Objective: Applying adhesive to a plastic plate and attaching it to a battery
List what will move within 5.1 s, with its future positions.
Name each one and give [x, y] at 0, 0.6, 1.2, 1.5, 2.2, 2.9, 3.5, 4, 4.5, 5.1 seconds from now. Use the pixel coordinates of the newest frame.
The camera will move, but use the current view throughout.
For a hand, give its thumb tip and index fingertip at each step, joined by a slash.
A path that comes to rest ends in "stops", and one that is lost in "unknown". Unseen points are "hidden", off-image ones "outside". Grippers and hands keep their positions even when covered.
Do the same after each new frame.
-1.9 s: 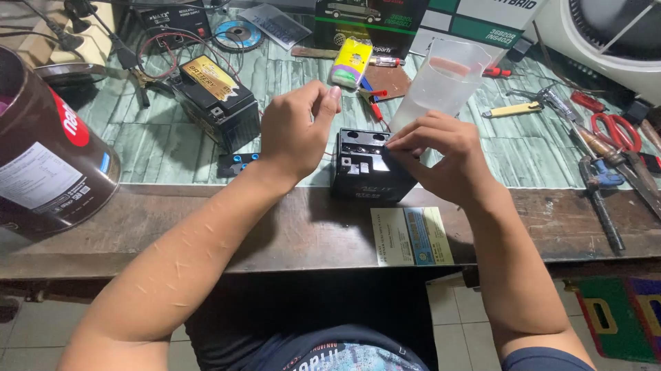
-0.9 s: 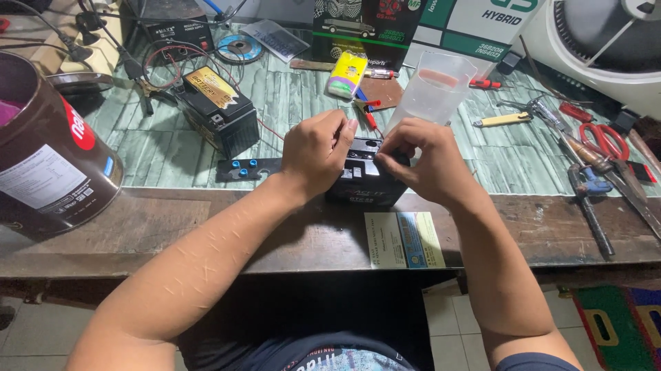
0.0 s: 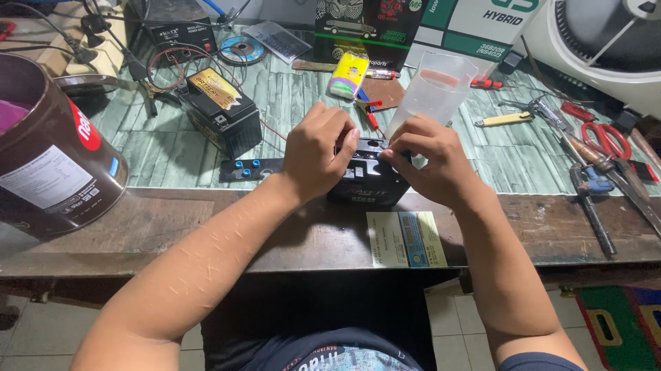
small blue cell cap: [255, 163] [255, 163] hidden hidden [322, 111] [369, 154] hidden hidden [368, 156] [368, 156]
left hand: [356, 127]/[349, 140] [374, 153]/[368, 153] [260, 156]/[260, 160] [258, 153]/[260, 153] [319, 114]/[320, 111] [367, 153]/[367, 151] [366, 151]/[361, 150] [370, 164]/[362, 162] [234, 156]/[228, 165] [259, 170]/[262, 174]
right hand: [388, 150]/[391, 159] [383, 154]/[387, 162] [406, 138]/[406, 150] [414, 139]/[407, 150] [411, 137]/[403, 150] [409, 141]/[399, 152] [406, 142]/[395, 154] [408, 142]/[395, 153] [404, 143]/[392, 156] [410, 144]/[396, 156]

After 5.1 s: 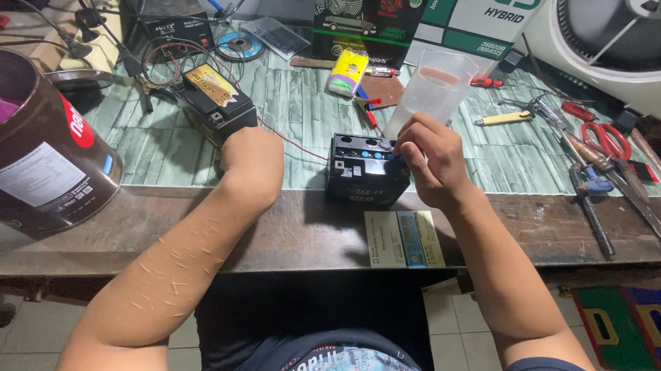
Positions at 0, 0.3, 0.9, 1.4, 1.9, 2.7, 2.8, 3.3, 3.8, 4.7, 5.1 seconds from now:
black plastic cover plate: [262, 166] [262, 166] [262, 166] [262, 166] hidden hidden hidden hidden [297, 149] [344, 171] [359, 140]
left hand: [255, 168]/[258, 171] [254, 153]/[255, 159] [351, 130]/[353, 125] [353, 136]/[355, 132] [341, 153]/[339, 150] [308, 125]/[309, 122] [283, 143]/[280, 137] [283, 184]/[273, 168] [293, 112]/[293, 104] [350, 128]/[364, 116] [331, 94]/[339, 95]
right hand: [409, 143]/[395, 154] [410, 142]/[394, 153] [367, 149]/[370, 133] [457, 98]/[451, 105] [380, 144]/[369, 135] [367, 139]/[369, 135] [354, 150]/[356, 145] [351, 149]/[352, 152] [381, 134]/[379, 144] [367, 160]/[359, 151] [393, 141]/[385, 143]

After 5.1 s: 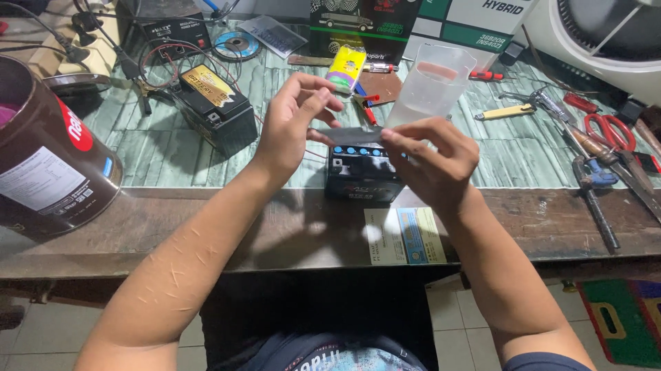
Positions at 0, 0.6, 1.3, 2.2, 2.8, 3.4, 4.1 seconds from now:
black plastic cover plate: [351, 135] [366, 146] [366, 144] [376, 128] [357, 129] [370, 137] [386, 112]
left hand: [326, 90]/[334, 90] [352, 142]/[349, 124] [351, 139]/[351, 125] [357, 130]/[362, 128] [342, 126]/[344, 126] [326, 167]/[306, 112] [283, 169]/[276, 149]
right hand: [389, 136]/[381, 138] [394, 152]/[398, 159] [393, 153]/[389, 150] [391, 134]/[390, 128] [395, 130]/[401, 125] [394, 144]/[401, 139] [433, 115]/[432, 110]

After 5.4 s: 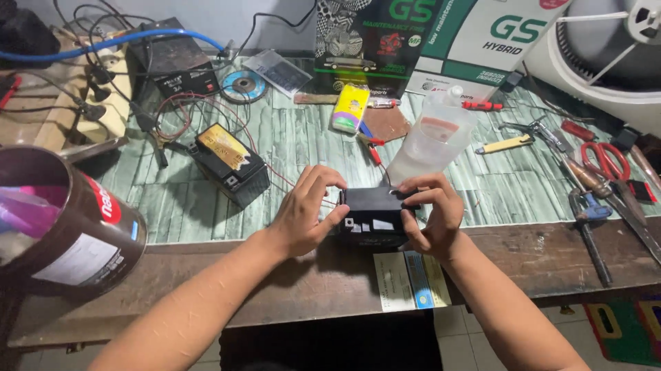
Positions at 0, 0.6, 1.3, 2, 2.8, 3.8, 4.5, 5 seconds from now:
black plastic cover plate: [373, 199] [372, 206] [376, 209] stops
left hand: [348, 207]/[343, 190] [345, 210]/[344, 200] [347, 211]/[342, 200] [352, 212]/[349, 204] [351, 210]/[349, 204] [352, 210]/[355, 201] [357, 229]/[352, 193] [361, 250]/[365, 185]
right hand: [400, 209]/[406, 204] [406, 211]/[406, 195] outside [403, 175]/[403, 161] [376, 220]/[381, 197] [393, 181]/[395, 177] [401, 224]/[401, 203] [404, 229]/[405, 204]

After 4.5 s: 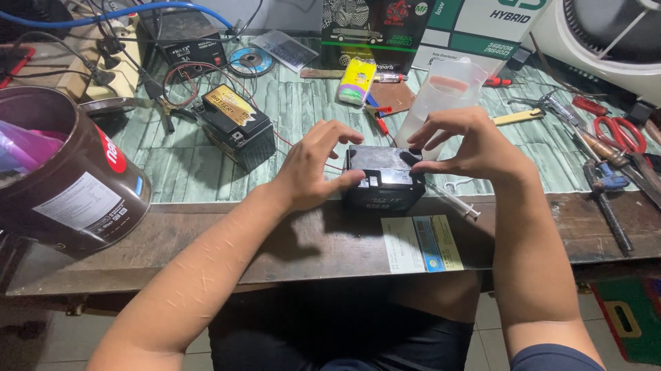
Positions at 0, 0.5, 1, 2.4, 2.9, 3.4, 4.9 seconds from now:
black plastic cover plate: [384, 159] [384, 159] [401, 135] [405, 133] [399, 137] [395, 138] hidden
yellow and silver glue tube: hidden hidden hidden hidden hidden outside [369, 110]
left hand: [366, 174]/[361, 142] [370, 201]/[374, 131] [370, 205]/[367, 138] outside unknown
right hand: [411, 171]/[411, 148] [414, 177]/[415, 149] [431, 121]/[431, 128] [432, 113]/[429, 113] [427, 112]/[417, 114] [430, 110]/[419, 114] [394, 124]/[383, 139]

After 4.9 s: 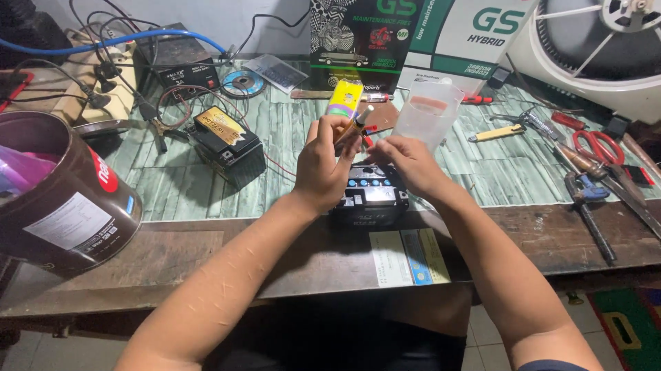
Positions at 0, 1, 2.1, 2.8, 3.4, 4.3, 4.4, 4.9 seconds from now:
yellow and silver glue tube: [351, 129] [411, 103] [417, 123] [421, 125] [435, 129] [462, 123] [458, 130] [439, 144]
white glue tube cap: [369, 108] hidden hidden [379, 119] [369, 111] [331, 159] [335, 163] [329, 170]
left hand: [357, 138]/[350, 129] [399, 66]/[428, 79] [382, 105]/[369, 126] [390, 102]/[369, 125] [377, 93]/[340, 117] [348, 191]/[346, 163] [363, 211]/[350, 163] [361, 209]/[344, 172]
right hand: [378, 141]/[369, 155] [422, 98]/[407, 123] [421, 133]/[414, 125] [431, 129]/[422, 127] [451, 137]/[444, 128] [475, 109]/[465, 120] [470, 121]/[453, 127] [452, 132]/[435, 140]

